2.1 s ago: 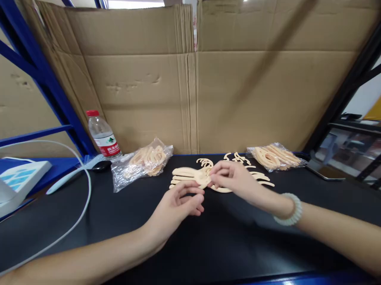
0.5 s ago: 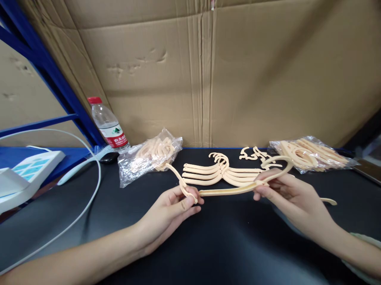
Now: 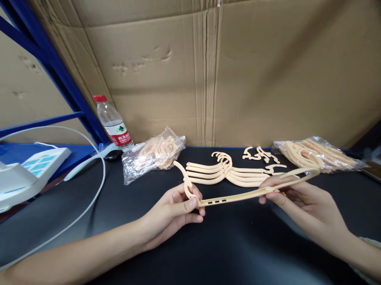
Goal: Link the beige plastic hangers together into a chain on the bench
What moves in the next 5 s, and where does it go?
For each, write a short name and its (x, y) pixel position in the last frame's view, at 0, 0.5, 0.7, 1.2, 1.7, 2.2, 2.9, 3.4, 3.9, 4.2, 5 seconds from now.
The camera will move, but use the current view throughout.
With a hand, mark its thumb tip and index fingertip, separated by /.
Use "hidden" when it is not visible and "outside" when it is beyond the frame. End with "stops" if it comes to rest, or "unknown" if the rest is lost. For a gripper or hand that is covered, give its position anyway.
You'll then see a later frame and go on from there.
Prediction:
beige plastic hanger: (265, 191) (269, 194) (270, 197) (269, 202) (263, 185) (245, 193) (237, 177) (238, 182) (239, 190) stops
small beige hanger end hook: (187, 181) (189, 186) (189, 189) (182, 192) (179, 196) (184, 192) (188, 177) (184, 185) (177, 193) stops
small beige hanger end hook: hidden hidden hidden hidden hidden hidden hidden hidden (266, 154) (264, 155) (192, 183)
left hand: (202, 200)/(199, 202) (205, 206)/(201, 207) (207, 213)/(198, 210) (206, 208)/(197, 211) (207, 204)/(201, 202) (215, 257)/(227, 212) (225, 224)/(218, 180) (220, 232)/(220, 188) (216, 241)/(224, 196) (213, 240)/(225, 200) (213, 194)/(207, 202)
right hand: (267, 192)/(264, 195) (268, 197)/(265, 200) (267, 202)/(263, 205) (267, 207)/(261, 203) (261, 182)/(261, 185) (242, 191)/(243, 181) (236, 179)/(236, 162) (238, 186)/(234, 165) (263, 154)/(258, 154) (258, 157)/(257, 161) (212, 199)/(215, 199)

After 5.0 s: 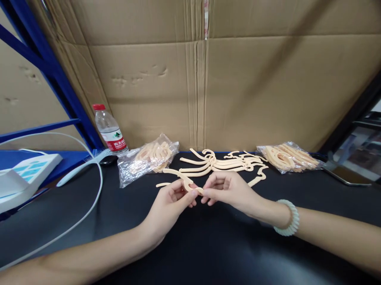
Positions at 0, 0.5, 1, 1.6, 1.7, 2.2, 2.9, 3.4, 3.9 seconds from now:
beige plastic hanger: (213, 168) (212, 167) (232, 154) (244, 171) (243, 172) (243, 173) (240, 185) (243, 161) (224, 188)
small beige hanger end hook: (185, 180) (168, 166) (166, 166) (175, 170) (177, 170) (180, 172) (171, 179) (176, 177) (165, 210)
left hand: (202, 188)/(197, 195) (182, 172)/(182, 173) (182, 173)/(181, 174) (188, 178)/(186, 180) (190, 181)/(188, 183) (191, 186)/(189, 187) (191, 188)/(182, 191) (200, 202)/(193, 203) (206, 247)/(215, 201)
right hand: (200, 192)/(204, 193) (222, 171)/(226, 174) (241, 163)/(241, 159) (249, 178)/(245, 176) (249, 179)/(244, 178) (250, 180)/(244, 178) (248, 193)/(240, 188) (247, 179)/(240, 171) (237, 192)/(227, 192)

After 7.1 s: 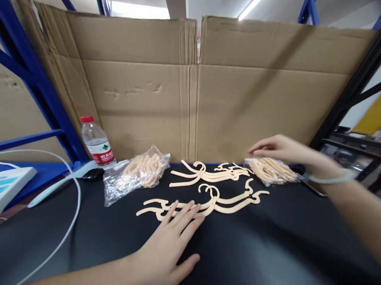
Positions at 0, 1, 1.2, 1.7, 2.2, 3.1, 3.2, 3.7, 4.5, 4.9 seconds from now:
beige plastic hanger: (201, 177) (201, 177) (201, 177) (201, 177) (205, 170) (235, 192) (234, 195) (237, 196) (233, 212) (232, 204)
small beige hanger end hook: (237, 171) (221, 170) (192, 199) (171, 200) (177, 184) (165, 190) (165, 190) (170, 193) (170, 198) (161, 199)
left hand: (191, 252)/(207, 218) (190, 228)/(201, 206) (193, 218)/(194, 206) (184, 201)/(175, 205) (183, 201)/(172, 201) (180, 198)/(174, 197) (181, 201)/(176, 199) (182, 204)/(178, 207) (186, 211)/(175, 214) (183, 204)/(177, 210)

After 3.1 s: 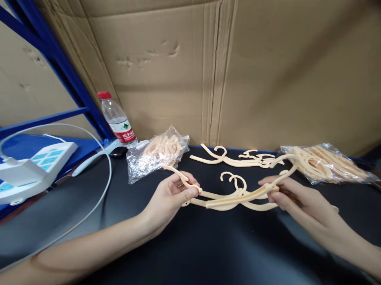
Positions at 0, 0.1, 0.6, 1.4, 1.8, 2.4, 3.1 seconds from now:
beige plastic hanger: (271, 188) (268, 190) (278, 196) (269, 213) (268, 204) (251, 201) (245, 201)
small beige hanger end hook: (183, 179) (184, 179) (190, 185) (190, 189) (179, 189) (182, 214) (183, 196)
left hand: (201, 189)/(194, 185) (203, 192)/(196, 188) (205, 198)/(199, 199) (209, 205)/(195, 204) (206, 197)/(198, 202) outside (217, 272)/(226, 213)
right hand: (271, 193)/(261, 187) (270, 194)/(260, 189) (280, 201)/(270, 197) (278, 218)/(263, 215) (267, 208)/(261, 207) (253, 201)/(255, 210) (247, 212)/(247, 185)

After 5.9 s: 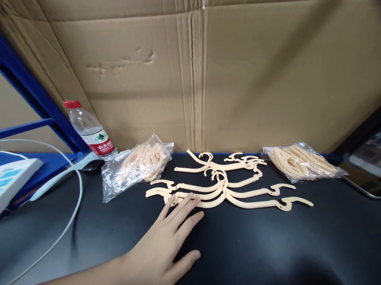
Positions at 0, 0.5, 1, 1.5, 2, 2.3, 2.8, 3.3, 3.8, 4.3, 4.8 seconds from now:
beige plastic hanger: (208, 166) (208, 166) (208, 166) (208, 166) (208, 166) (208, 166) (209, 166) (219, 154) (257, 191) (254, 206) (253, 221)
small beige hanger end hook: (245, 159) (245, 159) (245, 159) (246, 158) (233, 152) (183, 208) (173, 195) (168, 200) (158, 198) (164, 207) (165, 209)
left hand: (192, 248)/(205, 217) (190, 250)/(206, 218) (190, 245)/(206, 217) (190, 246)/(206, 218) (192, 237)/(204, 214) (198, 224)/(198, 217) (189, 210)/(184, 210) (189, 212)/(182, 210) (178, 206)/(173, 211) (183, 224)/(177, 222) (183, 226)/(172, 225)

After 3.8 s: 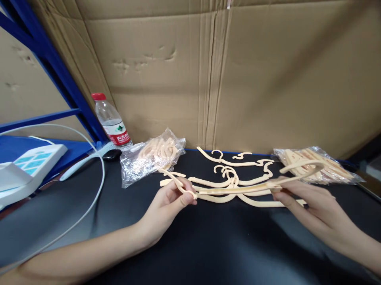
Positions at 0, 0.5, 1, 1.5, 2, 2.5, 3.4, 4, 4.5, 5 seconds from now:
beige plastic hanger: (271, 185) (269, 197) (268, 211) (260, 193) (244, 187) (238, 194) (241, 187) stops
small beige hanger end hook: (179, 184) (184, 191) (184, 194) (174, 196) (180, 212) (179, 189) (188, 181) stops
small beige hanger end hook: (241, 155) (241, 155) (241, 155) (241, 155) (241, 155) (241, 155) (241, 155) (238, 155) (225, 175) (205, 202)
left hand: (197, 192)/(191, 196) (203, 206)/(195, 206) (201, 209)/(189, 208) (197, 203)/(191, 206) (210, 274)/(222, 263) (210, 254)/(215, 203) (206, 226)/(217, 193) (201, 223)/(220, 208) (216, 225)/(224, 210) (216, 216)/(209, 215)
right hand: (276, 193)/(270, 195) (275, 203)/(268, 205) (273, 214)/(260, 212) (268, 212)/(262, 201) (256, 203)/(251, 202) (250, 206)/(243, 184) (258, 170)/(249, 159) (243, 154)/(236, 155) (232, 170)/(230, 177) (235, 162)/(230, 163)

